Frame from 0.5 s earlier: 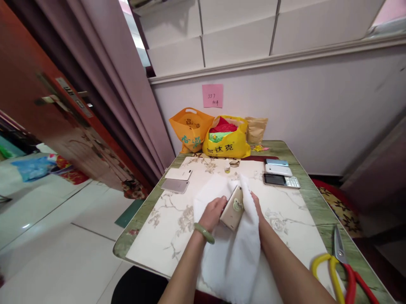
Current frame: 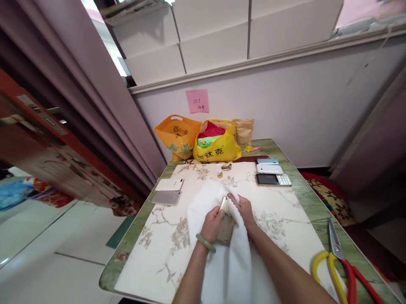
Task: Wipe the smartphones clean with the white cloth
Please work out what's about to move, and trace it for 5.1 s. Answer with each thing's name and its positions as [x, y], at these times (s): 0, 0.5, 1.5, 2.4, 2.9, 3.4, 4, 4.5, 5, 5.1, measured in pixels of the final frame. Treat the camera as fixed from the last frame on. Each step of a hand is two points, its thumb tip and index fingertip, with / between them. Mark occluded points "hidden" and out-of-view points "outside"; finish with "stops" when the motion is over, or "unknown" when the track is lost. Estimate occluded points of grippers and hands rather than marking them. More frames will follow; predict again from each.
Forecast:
gold smartphone with ring holder: [226, 221] [222, 218] [204, 210] [212, 205] [210, 207] [223, 213] [217, 198] [207, 204] [222, 218] [222, 218]
white cloth: [231, 250] [229, 252] [225, 255] [225, 246] [226, 247] [227, 249] [225, 244] [225, 245] [226, 253] [226, 253]
left hand: [226, 210]/[228, 213] [217, 207]/[221, 210] [196, 206]/[200, 202] [215, 208]/[214, 202] [199, 204]/[208, 201] [225, 216]/[224, 206] [214, 208]/[211, 198] [200, 205]/[200, 201] [217, 208]/[221, 210] [219, 208]/[223, 212]

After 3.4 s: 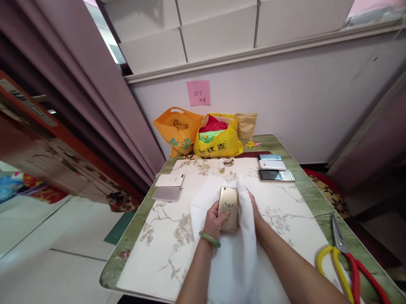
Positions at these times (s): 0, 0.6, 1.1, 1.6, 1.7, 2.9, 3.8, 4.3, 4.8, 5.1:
gold smartphone with ring holder: [228, 209] [222, 194] [211, 200] [227, 214] [227, 214] [229, 216] [228, 203] [220, 194] [219, 212] [215, 210]
left hand: [231, 212]/[229, 202] [219, 204]/[215, 194] [204, 201]/[204, 197] [223, 204]/[226, 206] [224, 204]/[228, 208] [226, 204]/[228, 204] [226, 206]/[226, 204] [222, 204]/[219, 195] [206, 202]/[216, 203] [206, 201]/[215, 201]
right hand: [238, 191]/[232, 190] [238, 189]/[238, 188] [248, 187]/[238, 189] [238, 193]/[233, 193] [234, 194]/[233, 197] [228, 201]/[228, 196] [242, 187]/[241, 190] [240, 190]/[235, 194] unknown

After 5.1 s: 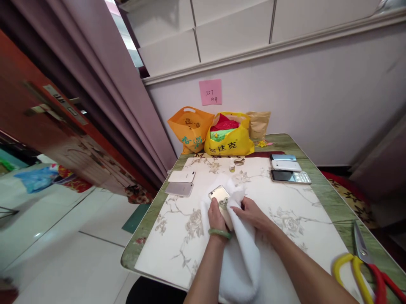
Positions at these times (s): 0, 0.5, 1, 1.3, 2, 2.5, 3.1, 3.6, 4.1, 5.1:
gold smartphone with ring holder: [224, 206] [229, 197] [227, 198] [231, 198] [237, 206] [222, 202] [224, 198] [220, 197] [222, 199] [226, 203]
left hand: [215, 197]/[225, 198] [232, 203]/[228, 198] [227, 201]/[223, 199] [226, 199]/[224, 198] [238, 203]/[238, 205] [215, 199]/[218, 203] [223, 200]/[224, 198] [224, 200]/[224, 198] unknown
right hand: [231, 207]/[233, 206] [235, 200]/[235, 200] [234, 202]/[235, 203] [239, 195]/[237, 199] [248, 189]/[243, 196] [230, 206]/[231, 209] [239, 195]/[237, 205] [245, 192]/[238, 198] [251, 188]/[249, 198] [255, 198]/[240, 192]

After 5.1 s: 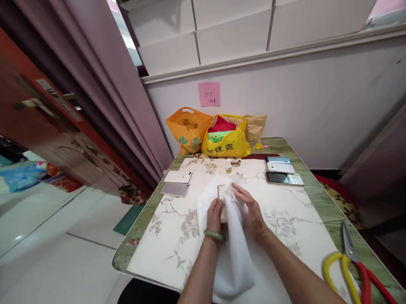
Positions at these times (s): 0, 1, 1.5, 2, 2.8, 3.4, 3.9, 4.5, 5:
gold smartphone with ring holder: [223, 203] [216, 202] [216, 200] [218, 201] [218, 200] [233, 209] [218, 201] [231, 209] [232, 194]
white cloth: [233, 241] [235, 246] [235, 239] [247, 236] [236, 246] [240, 244] [239, 249] [241, 245] [239, 239]
left hand: [224, 201]/[226, 197] [211, 199]/[215, 201] [210, 199]/[211, 198] [211, 199]/[213, 200] [214, 199]/[216, 200] [230, 204]/[232, 203] [213, 200]/[216, 201] [228, 202]/[232, 201] [229, 203]/[229, 197]
right hand: [251, 198]/[237, 193] [227, 209]/[227, 205] [244, 195]/[241, 189] [284, 189]/[267, 194] [228, 207]/[230, 200] [244, 192]/[243, 197] [228, 207]/[228, 208] [241, 194]/[241, 199] [249, 190]/[246, 195]

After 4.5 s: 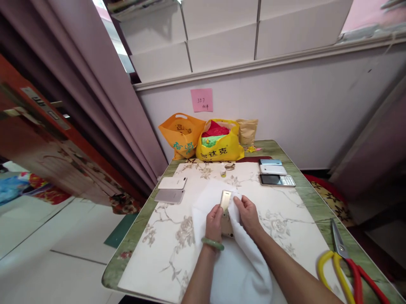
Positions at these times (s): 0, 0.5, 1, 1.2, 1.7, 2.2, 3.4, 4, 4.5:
gold smartphone with ring holder: [226, 214] [227, 198] [220, 207] [216, 211] [218, 207] [220, 212] [222, 216] [213, 208] [214, 210]
white cloth: [237, 250] [235, 244] [234, 251] [234, 254] [234, 251] [237, 251] [233, 248] [230, 264] [230, 265]
left hand: [223, 207]/[227, 206] [224, 207]/[224, 201] [205, 204]/[208, 200] [204, 204]/[210, 202] [223, 209]/[218, 201] [217, 208]/[218, 201] [218, 205]/[228, 203] [209, 205]/[222, 202] [211, 206]/[220, 202]
right hand: [235, 198]/[236, 203] [243, 194]/[241, 198] unknown

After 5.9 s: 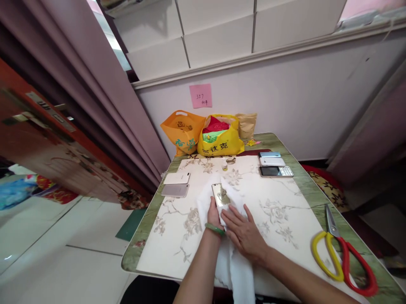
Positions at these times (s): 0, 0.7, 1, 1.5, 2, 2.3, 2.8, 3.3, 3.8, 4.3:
white cloth: [232, 247] [231, 237] [232, 232] [234, 231] [228, 224] [227, 230] [231, 229] [232, 231] stops
right hand: [228, 231]/[221, 214] [230, 219]/[221, 206] [234, 207]/[228, 198] [263, 194]/[258, 189] [229, 193]/[223, 188] [232, 213]/[225, 209] [229, 191]/[235, 200] [232, 187]/[239, 196] [235, 207]/[244, 217] [233, 204]/[240, 212]

